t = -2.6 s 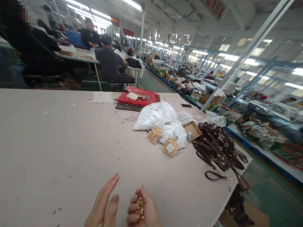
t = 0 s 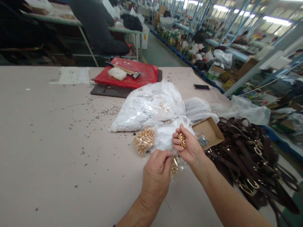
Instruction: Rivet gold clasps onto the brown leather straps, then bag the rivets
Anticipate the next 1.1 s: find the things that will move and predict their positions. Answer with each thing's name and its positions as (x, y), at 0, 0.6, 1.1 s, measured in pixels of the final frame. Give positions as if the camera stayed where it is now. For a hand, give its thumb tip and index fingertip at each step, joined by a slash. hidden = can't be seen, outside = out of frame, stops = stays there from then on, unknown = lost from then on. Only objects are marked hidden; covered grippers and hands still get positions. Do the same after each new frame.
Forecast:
handful of gold rivets: (182, 139) (175, 141) (175, 146)
labelled clear bag of gold rivets: (175, 166) (166, 163) (165, 162)
left hand: (169, 157)/(174, 157) (176, 172)/(181, 172) (175, 174)/(181, 173)
right hand: (180, 124)/(178, 130) (173, 123)/(172, 133) (175, 128)/(175, 140)

